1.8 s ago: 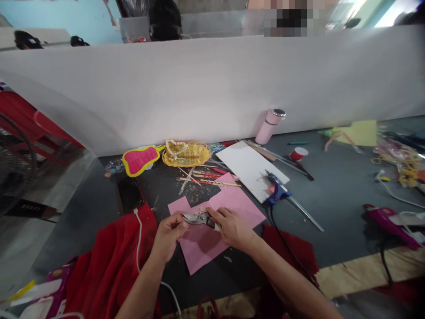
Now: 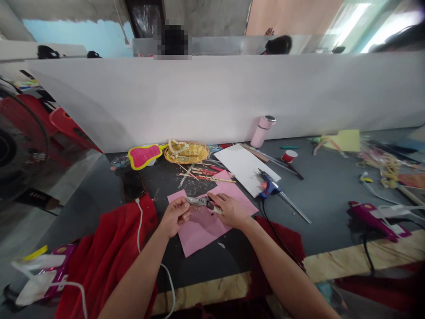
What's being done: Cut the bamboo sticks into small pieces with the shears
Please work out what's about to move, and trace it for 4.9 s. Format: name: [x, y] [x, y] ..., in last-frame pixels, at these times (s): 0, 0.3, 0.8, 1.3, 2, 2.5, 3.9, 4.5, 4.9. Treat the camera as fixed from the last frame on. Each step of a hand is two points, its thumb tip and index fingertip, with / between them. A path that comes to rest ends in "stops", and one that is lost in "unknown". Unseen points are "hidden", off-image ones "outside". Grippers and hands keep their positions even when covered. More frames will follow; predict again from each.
left hand: [190, 205]/[186, 207] [190, 204]/[188, 205] [189, 205]/[185, 203] [187, 206]/[186, 206] [184, 205]/[183, 209] [189, 204]/[186, 206] [189, 207]/[189, 215] [188, 205]/[188, 204] [189, 209]/[187, 212]

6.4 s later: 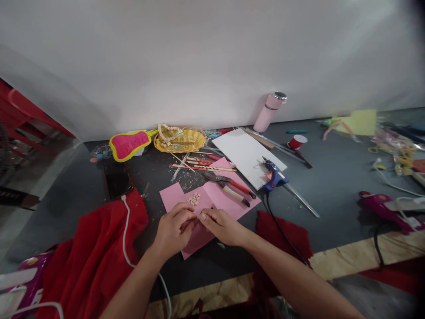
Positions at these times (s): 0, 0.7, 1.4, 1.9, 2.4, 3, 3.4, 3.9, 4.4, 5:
short bamboo stick: [197, 217] [198, 217] [183, 206] [173, 200] [178, 201] [188, 205] [191, 209] stops
right hand: [199, 216]/[204, 229] [204, 212]/[205, 229] [203, 209]/[199, 210] [206, 199]/[196, 196] [207, 200]/[200, 198] [200, 205]/[194, 206] [198, 209]/[193, 208] [196, 211]/[191, 210] stops

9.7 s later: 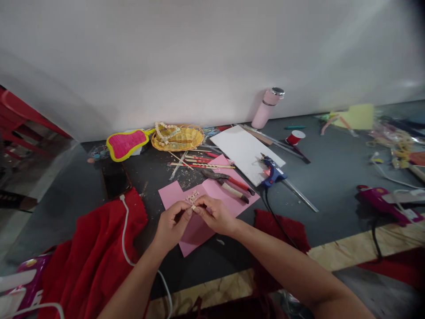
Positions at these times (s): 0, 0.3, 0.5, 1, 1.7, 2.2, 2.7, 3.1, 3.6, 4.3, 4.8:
short bamboo stick: [193, 207] [192, 208] [192, 208] [192, 207] [192, 208] [193, 208] [193, 208] [193, 207] [193, 208] [186, 202] [184, 204]
right hand: [195, 209]/[194, 209] [195, 209]/[193, 209] [195, 208]/[193, 209] [196, 209]/[194, 209] [195, 209]/[193, 210] [195, 209]/[194, 210] [195, 209]/[193, 210] [195, 209]/[193, 210] [195, 209]/[194, 211] [198, 205]/[194, 205] [229, 186]/[225, 186]

